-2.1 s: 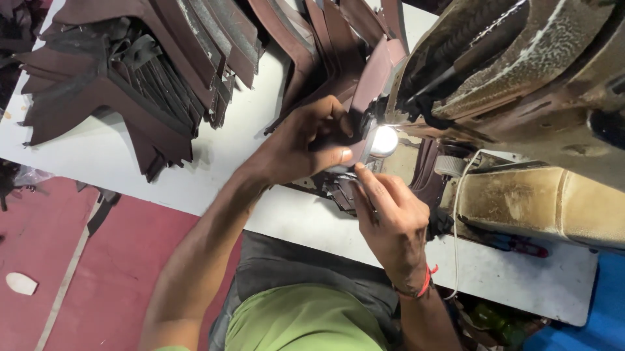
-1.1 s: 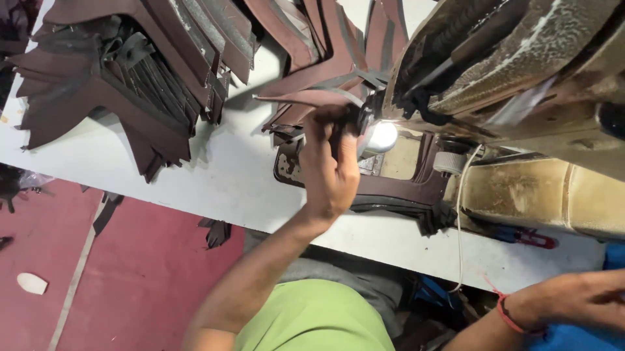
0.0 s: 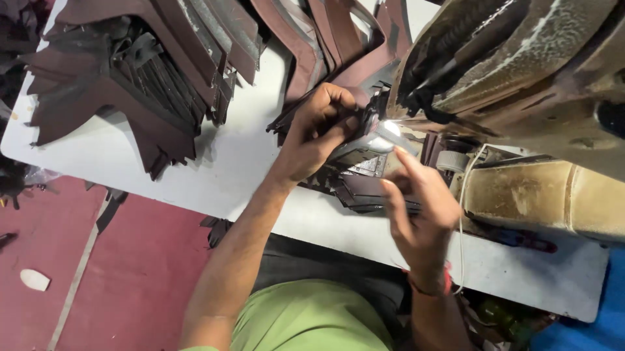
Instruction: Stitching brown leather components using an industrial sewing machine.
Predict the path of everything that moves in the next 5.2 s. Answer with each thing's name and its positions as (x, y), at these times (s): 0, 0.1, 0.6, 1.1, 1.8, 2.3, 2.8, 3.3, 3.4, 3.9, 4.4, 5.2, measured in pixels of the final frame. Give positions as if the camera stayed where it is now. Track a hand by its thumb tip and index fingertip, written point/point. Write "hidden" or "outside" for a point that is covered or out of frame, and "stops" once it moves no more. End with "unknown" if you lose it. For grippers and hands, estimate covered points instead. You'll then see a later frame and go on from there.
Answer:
brown V-shaped leather piece: (359, 93) (359, 91) (348, 110) (351, 107) (358, 100) (362, 89) (351, 80) stops
brown V-shaped leather piece: (369, 188) (369, 188) (369, 188) (369, 188) (369, 188) (351, 201) (346, 196) (346, 203) (347, 204) (344, 197) (344, 170) (343, 156)
left hand: (354, 123)/(350, 111) (347, 129)/(346, 113) (345, 166)/(330, 128) (338, 185)/(325, 158) (342, 161)/(332, 148) (346, 146)/(340, 123) (336, 194)/(306, 169) (344, 190)/(330, 166) (346, 170)/(346, 146) (349, 144)/(349, 125) (343, 199)/(338, 167) (336, 187)/(331, 164)
right hand: (388, 178)/(399, 151) (366, 170)/(377, 139) (359, 156)/(368, 135) (412, 151)/(418, 137) (434, 167)/(465, 154) (356, 208)/(365, 183) (359, 202)/(369, 178) (358, 202)/(375, 171) (361, 188)/(377, 160) (357, 167)/(367, 138) (359, 156)/(366, 131) (357, 156)/(366, 134)

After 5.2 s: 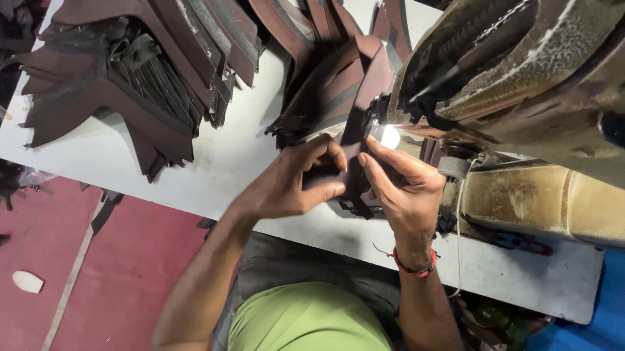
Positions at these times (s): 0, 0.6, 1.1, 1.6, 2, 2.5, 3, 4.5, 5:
brown V-shaped leather piece: (352, 161) (362, 122) (364, 104) (341, 99) (364, 96) (354, 98) (355, 100) (372, 95) (381, 87)
brown V-shaped leather piece: hidden hidden hidden (410, 195) (410, 195) (410, 195) (410, 195) (410, 195) (373, 203)
left hand: (341, 190)/(336, 167) (348, 156)/(349, 136) (348, 133)/(354, 108) (355, 134)/(349, 113) (350, 131)/(356, 111) (352, 139)/(351, 125) (354, 132)/(350, 118) (341, 172)/(331, 150) (347, 155)/(341, 148)
right hand: (363, 160)/(371, 137) (356, 187)/(361, 163) (371, 158)/(370, 142) (621, 287)/(603, 299) (566, 234)/(623, 257) (609, 251)/(618, 260) (369, 174)/(381, 144) (430, 156)/(453, 150) (356, 213)/(381, 191)

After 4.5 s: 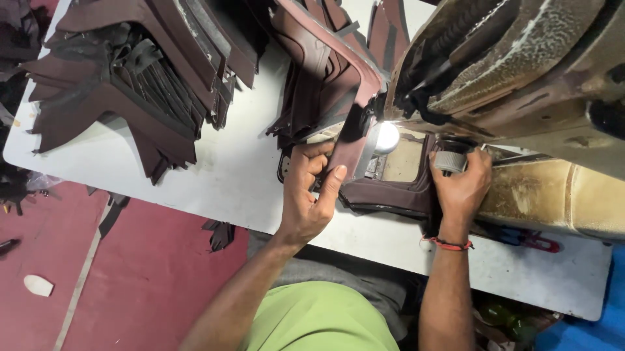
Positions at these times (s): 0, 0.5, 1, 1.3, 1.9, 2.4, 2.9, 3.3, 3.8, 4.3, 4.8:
brown V-shaped leather piece: (367, 93) (375, 84) (326, 44) stops
brown V-shaped leather piece: (408, 195) (373, 201) (355, 188) (346, 193) (341, 175) (344, 167) (348, 148) (357, 123) (356, 104) (335, 102) (348, 102)
left hand: (341, 170)/(331, 149) (347, 153)/(341, 147) (348, 150)/(337, 126) (343, 133)/(343, 113) (339, 203)/(330, 153) (333, 203)/(330, 177) (337, 176)/(335, 155) (348, 150)/(346, 131) (346, 135)/(348, 109) (346, 135)/(343, 119) (350, 141)/(348, 127)
right hand: (432, 154)/(455, 148) (357, 211)/(380, 189) (339, 191)/(357, 157) (360, 176)/(382, 142) (358, 160)/(368, 136) (358, 159)/(366, 137) (351, 175)/(366, 141) (353, 185)/(364, 162) (374, 158)/(370, 140) (617, 269)/(616, 279) (569, 233)/outside

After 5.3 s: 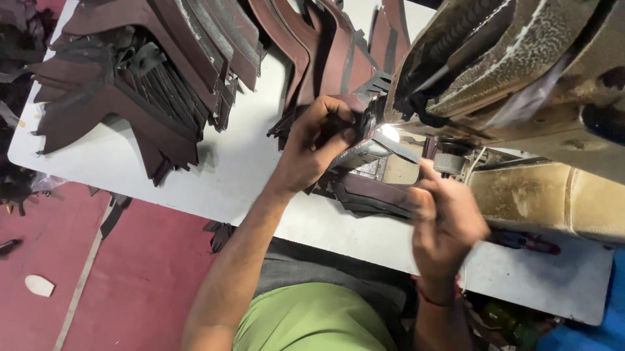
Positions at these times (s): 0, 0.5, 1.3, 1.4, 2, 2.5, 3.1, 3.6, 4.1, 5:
brown V-shaped leather piece: (352, 105) (349, 115) (351, 112) (352, 110) (358, 97) (321, 66) stops
brown V-shaped leather piece: (383, 193) (383, 193) (383, 193) (383, 193) (383, 193) (343, 190) (336, 193) (336, 177) (336, 168) (346, 131)
left hand: (352, 137)/(349, 123) (352, 147)/(353, 133) (336, 189)/(324, 165) (337, 187)/(325, 162) (339, 164)/(332, 154) (344, 161)/(332, 139) (350, 135)/(340, 114) (337, 218)/(328, 169) (343, 207)/(325, 181) (342, 162)/(334, 143)
right hand: (420, 185)/(427, 165) (363, 156)/(372, 135) (430, 157)/(436, 149) (448, 166)/(463, 160) (424, 202)/(452, 182) (334, 207)/(348, 175) (356, 174)/(368, 145) (356, 161)/(365, 136) (356, 160)/(364, 137) (349, 189)/(352, 166)

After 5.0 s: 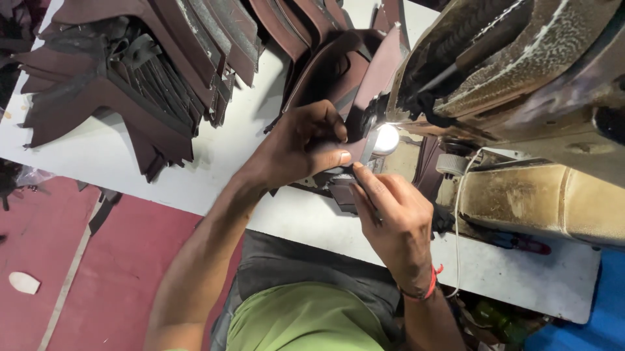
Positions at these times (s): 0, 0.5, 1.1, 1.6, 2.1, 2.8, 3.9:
brown V-shaped leather piece: (359, 127) (363, 104) (335, 100) (359, 94) (360, 96) (358, 102) (371, 93)
left hand: (346, 159)/(338, 140) (352, 135)/(348, 119) (352, 136)/(345, 126) (355, 130)/(356, 116) (357, 134)/(350, 123) (359, 137)/(359, 128) (350, 169)/(336, 139)
right hand: (353, 187)/(357, 163) (370, 164)/(365, 145) (562, 238)/(568, 239) (564, 229)/outside outside/(624, 245) (370, 152)/(378, 130) (425, 162)/(449, 159)

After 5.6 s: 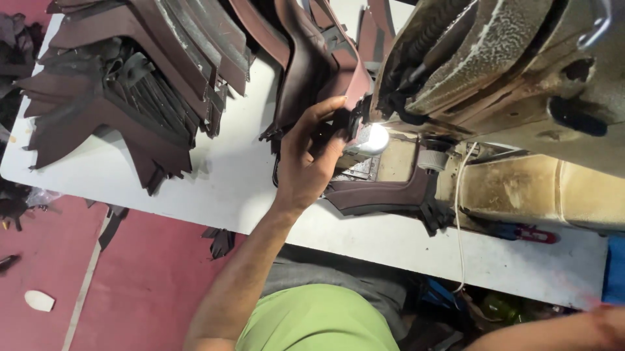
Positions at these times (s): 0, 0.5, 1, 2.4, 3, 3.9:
brown V-shaped leather piece: (357, 88) (356, 92) (368, 86) (357, 89) (354, 91) (341, 94)
left hand: (342, 137)/(343, 103) (343, 147)/(340, 117) (366, 203)/(350, 157) (336, 146)/(352, 131) (342, 154)/(347, 146) (336, 155)/(324, 135)

